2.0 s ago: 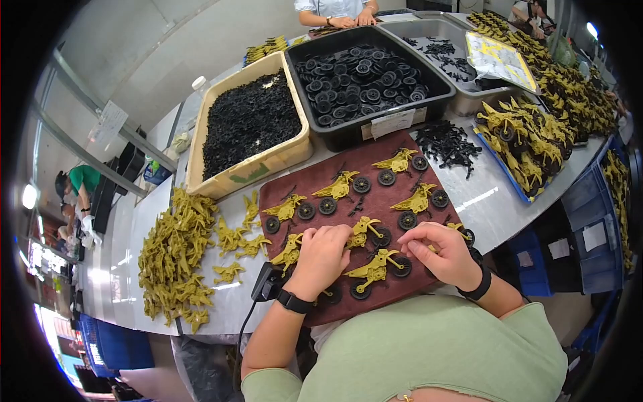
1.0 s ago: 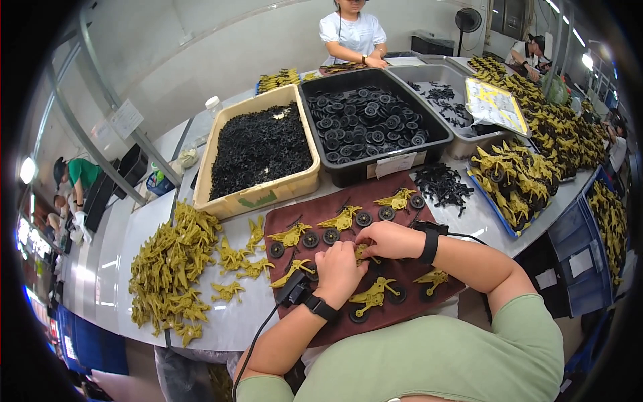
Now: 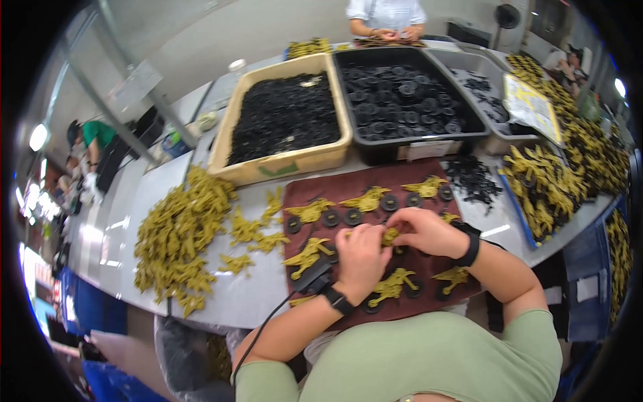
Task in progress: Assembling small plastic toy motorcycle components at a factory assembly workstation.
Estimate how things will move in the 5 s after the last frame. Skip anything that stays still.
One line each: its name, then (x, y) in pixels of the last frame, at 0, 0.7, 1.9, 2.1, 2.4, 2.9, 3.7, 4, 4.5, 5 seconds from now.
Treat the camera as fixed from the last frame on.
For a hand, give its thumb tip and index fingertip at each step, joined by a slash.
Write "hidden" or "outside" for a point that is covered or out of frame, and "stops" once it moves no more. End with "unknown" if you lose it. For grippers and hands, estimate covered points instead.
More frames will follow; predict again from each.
yellow toy motorcycle: (388, 237) (396, 239) (376, 246) (375, 248) (376, 250) (377, 253) (379, 260) (378, 261) (382, 265) (392, 269)
left hand: (387, 248)/(384, 231) (391, 248)/(390, 226) (361, 252)/(370, 236) (363, 255)/(370, 236) (367, 259)/(371, 244) (369, 261)/(372, 249) (367, 266)/(373, 252) (369, 266)/(372, 252) (375, 273)/(379, 259) (384, 278)/(384, 256)
right hand: (396, 243)/(391, 228) (402, 231)/(397, 228) (383, 242)/(376, 234) (384, 244)/(377, 237) (387, 245)/(380, 238) (390, 249)/(383, 240) (392, 254)/(383, 248) (391, 259)/(381, 252) (395, 258)/(387, 254) (400, 260)/(395, 254)

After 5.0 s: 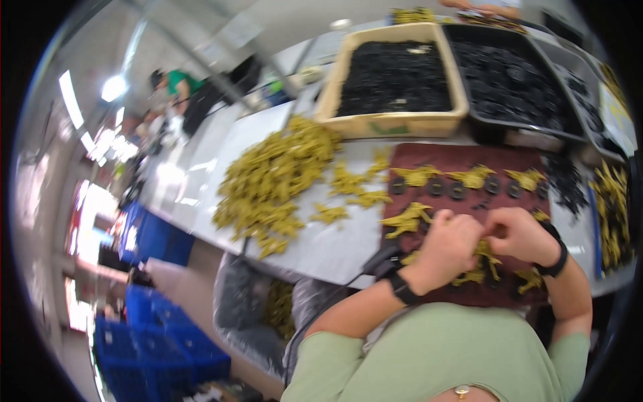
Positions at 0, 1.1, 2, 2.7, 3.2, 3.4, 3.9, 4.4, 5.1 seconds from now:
yellow toy motorcycle: (482, 249) (487, 239) (475, 243) (467, 253) (479, 262) (475, 281) (474, 294) stops
left hand: (470, 257)/(478, 234) (478, 243)/(487, 229) (459, 250)/(469, 232) (458, 266)/(457, 245) (473, 271)/(480, 251) (472, 276)/(482, 275) (474, 292)/(482, 284) (465, 306)/(479, 291) (467, 303)/(473, 284)
right hand: (491, 242)/(489, 235) (490, 233)/(493, 229) (485, 245)/(484, 234) (485, 249)/(485, 235) (491, 264)/(499, 244) (493, 274)/(500, 257) (494, 285)/(501, 269) (493, 288)/(500, 272) (484, 310)/(490, 277)

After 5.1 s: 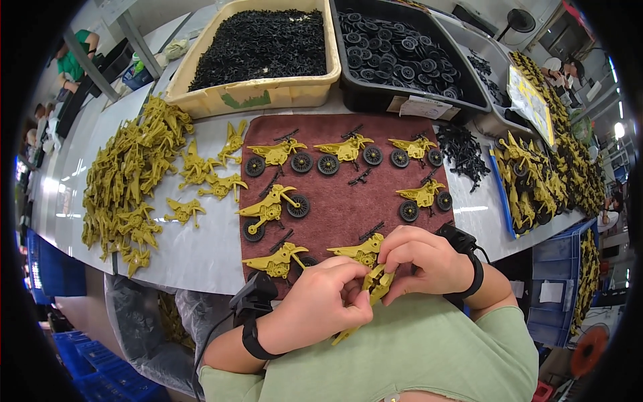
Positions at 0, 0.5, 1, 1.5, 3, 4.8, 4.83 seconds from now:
yellow toy motorcycle: (374, 289) (372, 288) (380, 300) (379, 306) (372, 281) (367, 292) (367, 293)
black plastic handlebar: (360, 177) (359, 177) (369, 197) (388, 293) (369, 268) (379, 290) (379, 290)
left hand: (365, 299)/(366, 276) (365, 295)/(367, 276) (371, 309)/(378, 290) (376, 309)/(376, 290) (371, 300)/(366, 285) (371, 306)/(364, 286) (372, 306)/(364, 287)
right hand: (388, 303)/(386, 268) (377, 172)/(368, 163) (376, 199)/(373, 194) (399, 289)/(387, 282) (387, 300)/(379, 257) (378, 300)/(374, 278) (378, 300)/(375, 279)

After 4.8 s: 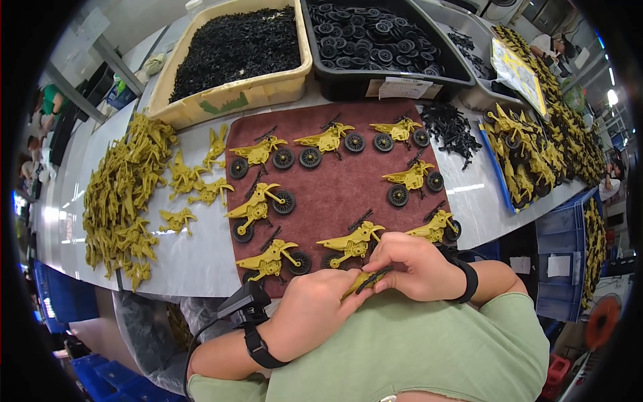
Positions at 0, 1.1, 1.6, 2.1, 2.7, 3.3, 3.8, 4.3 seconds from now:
yellow toy motorcycle: (360, 283) (348, 262) (351, 269) (362, 257) (341, 189) stops
black plastic handlebar: (373, 279) (374, 257) (371, 240) (363, 239) hidden hidden hidden hidden
yellow motorcycle body half: (178, 220) (178, 220) (178, 220) (178, 220) (178, 220) (177, 221) (177, 222) (379, 173)
left hand: (366, 296)/(357, 278) (344, 284)/(333, 251) (329, 247)/(340, 248) (349, 301)/(357, 259) (329, 210)/(343, 191) (199, 209)/(202, 199) (180, 233)/(171, 218) (354, 186)/(354, 161)
right hand: (372, 290)/(366, 269) (373, 269)/(371, 245) (375, 243)/(360, 248) (379, 236)/(362, 240) (410, 227)/(404, 199) (445, 215)/(439, 195) (449, 184)/(441, 175) (431, 138)/(424, 139)

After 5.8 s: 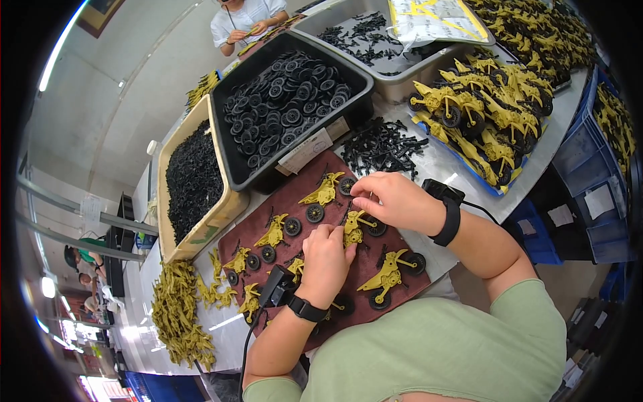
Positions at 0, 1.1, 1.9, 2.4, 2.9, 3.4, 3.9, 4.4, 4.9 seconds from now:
yellow toy motorcycle: (354, 227) (342, 233) (336, 243) (330, 245) (318, 237) (318, 237) (312, 253) (326, 243) (323, 260)
left hand: (352, 248)/(343, 231) (346, 254)/(333, 230) (347, 255)/(331, 242) (342, 257)/(328, 244) (331, 252)/(327, 235) (320, 250)/(295, 218) (314, 253)/(311, 242) (298, 268)/(285, 249) (232, 306)/(226, 294)
right hand: (357, 204)/(356, 195) (357, 237)/(338, 217) (357, 243)/(340, 226) (357, 253)/(340, 227) (354, 215)/(333, 201) (352, 228)/(340, 200) (354, 247)/(343, 226) (361, 218)/(351, 201) (365, 222)/(346, 196)

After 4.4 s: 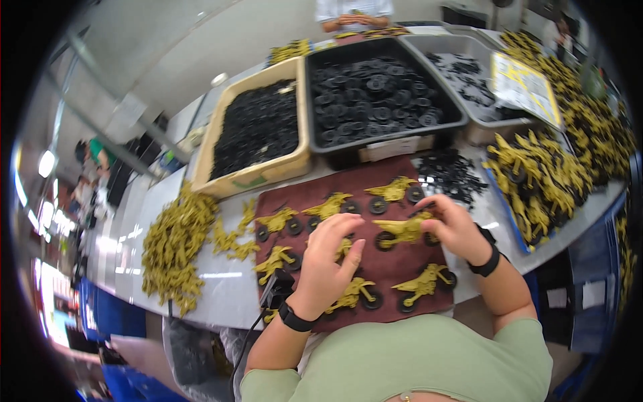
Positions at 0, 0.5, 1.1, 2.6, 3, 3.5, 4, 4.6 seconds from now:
yellow toy motorcycle: (406, 230) (384, 247) (309, 265) stops
yellow toy motorcycle: (276, 221) (276, 221) (276, 221) (290, 217) (287, 215) (284, 240) (283, 242) (274, 228)
yellow motorcycle body half: (244, 249) (248, 249) (247, 223) (281, 216) hidden hidden hidden hidden
left hand: (362, 245)/(358, 223) (244, 261)/(244, 246) (256, 237)/(251, 213) (288, 231)/(291, 219) (280, 229)/(279, 214) (283, 253)/(274, 237) (284, 256)/(274, 237) (279, 250)/(266, 233)
right hand: (421, 225)/(419, 207) (418, 231)/(412, 202) (353, 221)/(346, 204) (328, 244)/(326, 232) (311, 235)/(302, 207) (299, 244)/(289, 231) (294, 251)/(289, 230) (282, 249)/(282, 246)

